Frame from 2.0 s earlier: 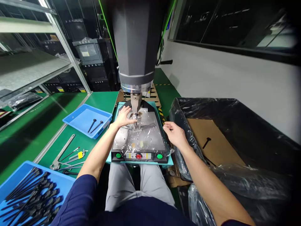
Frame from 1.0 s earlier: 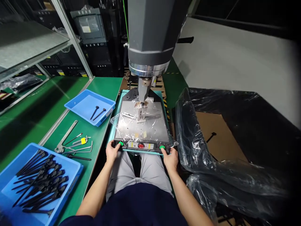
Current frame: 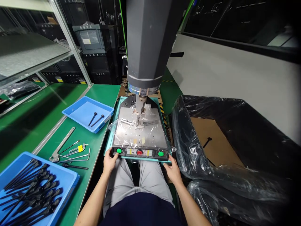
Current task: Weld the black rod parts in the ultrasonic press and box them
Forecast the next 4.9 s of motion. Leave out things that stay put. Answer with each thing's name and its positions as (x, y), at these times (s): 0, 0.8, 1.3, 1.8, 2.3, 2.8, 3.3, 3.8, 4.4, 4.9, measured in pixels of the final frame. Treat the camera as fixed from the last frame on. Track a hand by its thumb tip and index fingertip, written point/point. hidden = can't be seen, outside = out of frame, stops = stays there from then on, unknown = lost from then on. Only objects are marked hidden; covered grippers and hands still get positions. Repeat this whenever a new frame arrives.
clear plastic film sheet: (140, 132) (140, 132) (138, 132) (139, 145) (140, 165) (140, 168) (138, 164) stops
black plastic rod with round head: (140, 117) (140, 117) (140, 117) (140, 117) (140, 117) (140, 117) (139, 116) (142, 125) (139, 157) (137, 156)
left hand: (118, 153)/(113, 147) (112, 148)/(109, 144) (120, 139)/(115, 133) (114, 141)/(113, 137) (126, 180)/(127, 180) (124, 178)/(121, 177) (112, 169)/(109, 164) (113, 164)/(113, 160) (136, 147)/(136, 142) (133, 147)/(132, 143)
right hand: (165, 162)/(167, 154) (173, 156)/(174, 149) (153, 133)/(155, 129) (159, 152)/(160, 154) (162, 173)/(164, 174) (162, 169)/(168, 167) (141, 113)/(140, 109) (143, 117)/(142, 116) (138, 147)/(138, 141) (135, 150)/(136, 144)

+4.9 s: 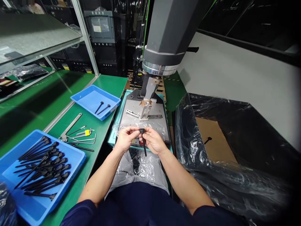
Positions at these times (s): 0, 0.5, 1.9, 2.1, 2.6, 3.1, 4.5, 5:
black plastic rod with round head: (144, 141) (143, 142) (140, 137) (140, 137) (139, 137) (138, 136) (137, 137) (135, 136)
left hand: (141, 132)/(139, 129) (139, 131)/(139, 128) (136, 129)/(136, 125) (136, 129)/(136, 125) (135, 128)/(136, 125) (135, 128)/(135, 125) (135, 128)/(135, 125) (132, 127)/(132, 125)
right hand: (143, 134)/(143, 131) (141, 135)/(143, 130) (139, 139)/(137, 141) (138, 138)/(137, 141) (137, 139)/(137, 141) (136, 139)/(137, 141) (134, 140)/(137, 140) (135, 140)/(134, 141)

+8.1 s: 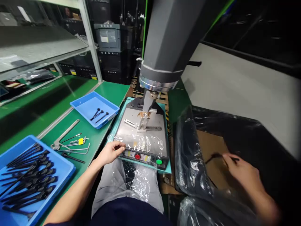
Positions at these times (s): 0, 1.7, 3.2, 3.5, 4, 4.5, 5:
black plastic rod with round head: (234, 159) hidden (121, 163) (122, 164) (122, 163) (125, 160) (142, 139)
left hand: (125, 148)/(126, 147) outside (112, 162)/(114, 152) (114, 163)/(116, 155) (114, 162)/(115, 154) (119, 162)/(121, 152) (142, 133)/(142, 131)

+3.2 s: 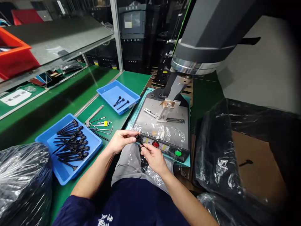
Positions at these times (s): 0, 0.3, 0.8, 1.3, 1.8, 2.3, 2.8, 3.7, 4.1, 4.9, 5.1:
clear plastic film sheet: (154, 148) (154, 148) (154, 148) (154, 148) (154, 148) (154, 148) (154, 148) (156, 146) (161, 129) (161, 117) (163, 117)
black plastic rod with round head: (142, 145) (143, 146) (142, 146) (146, 144) (164, 127) (168, 109) stops
left hand: (137, 140)/(138, 133) (139, 142)/(140, 136) (139, 141)/(140, 135) (143, 142)/(145, 135) (167, 120)/(166, 118) (171, 105)/(172, 103) (170, 103)/(171, 103) (144, 121)/(143, 121) (148, 111)/(145, 108) (149, 86)/(149, 86) (162, 98)/(162, 93)
right hand: (142, 148)/(139, 147) (144, 148)/(141, 148) (143, 148)/(140, 149) (146, 145)/(143, 146) (164, 132)/(163, 131) (177, 142)/(174, 140) (176, 143)/(171, 141) (179, 127)/(183, 129) (198, 116)/(199, 114) (182, 92)/(185, 94) (182, 92)/(185, 96)

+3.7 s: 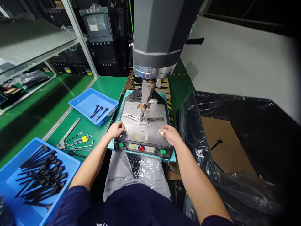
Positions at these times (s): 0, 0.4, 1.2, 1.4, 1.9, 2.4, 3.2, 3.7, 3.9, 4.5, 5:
clear plastic film sheet: (142, 151) (142, 133) (141, 120) (143, 120) (145, 122) (146, 119) stops
left hand: (124, 128)/(123, 129) (124, 119)/(121, 116) (123, 92)/(123, 92) (136, 103)/(136, 97) (145, 111)/(144, 105) (145, 111)/(147, 103) (120, 144)/(114, 138) (121, 143)/(115, 138) (121, 145)/(115, 138) (121, 146)/(115, 138) (116, 139)/(113, 135)
right hand: (158, 128)/(161, 129) (169, 117)/(171, 113) (155, 93)/(158, 94) (156, 93)/(159, 96) (162, 94)/(161, 100) (181, 98)/(179, 102) (165, 152)/(171, 147) (165, 152)/(170, 147) (165, 153)/(170, 147) (165, 153)/(170, 147) (169, 149)/(173, 144)

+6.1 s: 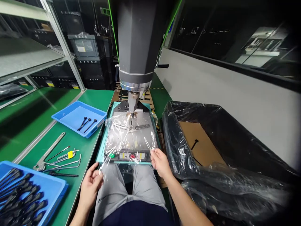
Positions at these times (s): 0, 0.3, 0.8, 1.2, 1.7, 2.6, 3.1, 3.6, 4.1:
clear plastic film sheet: (130, 139) (130, 166) (130, 171) (133, 169) (130, 168) stops
black plastic rod with round head: (132, 119) (132, 119) (132, 119) (132, 119) (131, 119) (135, 139) (133, 144) (126, 150) (125, 152)
left hand: (102, 173)/(97, 163) (103, 202)/(100, 190) (106, 192)/(103, 184) (128, 153)/(125, 142) (129, 150)/(125, 138) (135, 144)/(134, 138) (134, 148)/(134, 145) (127, 146)/(125, 144) (125, 149)/(122, 146)
right hand: (150, 150)/(151, 153) (151, 174)/(152, 177) (150, 171)/(151, 172) (157, 152)/(158, 149) (132, 117)/(131, 114) (139, 136)/(135, 132) (132, 148)/(133, 141) (130, 152)/(129, 153) (125, 160)/(125, 165)

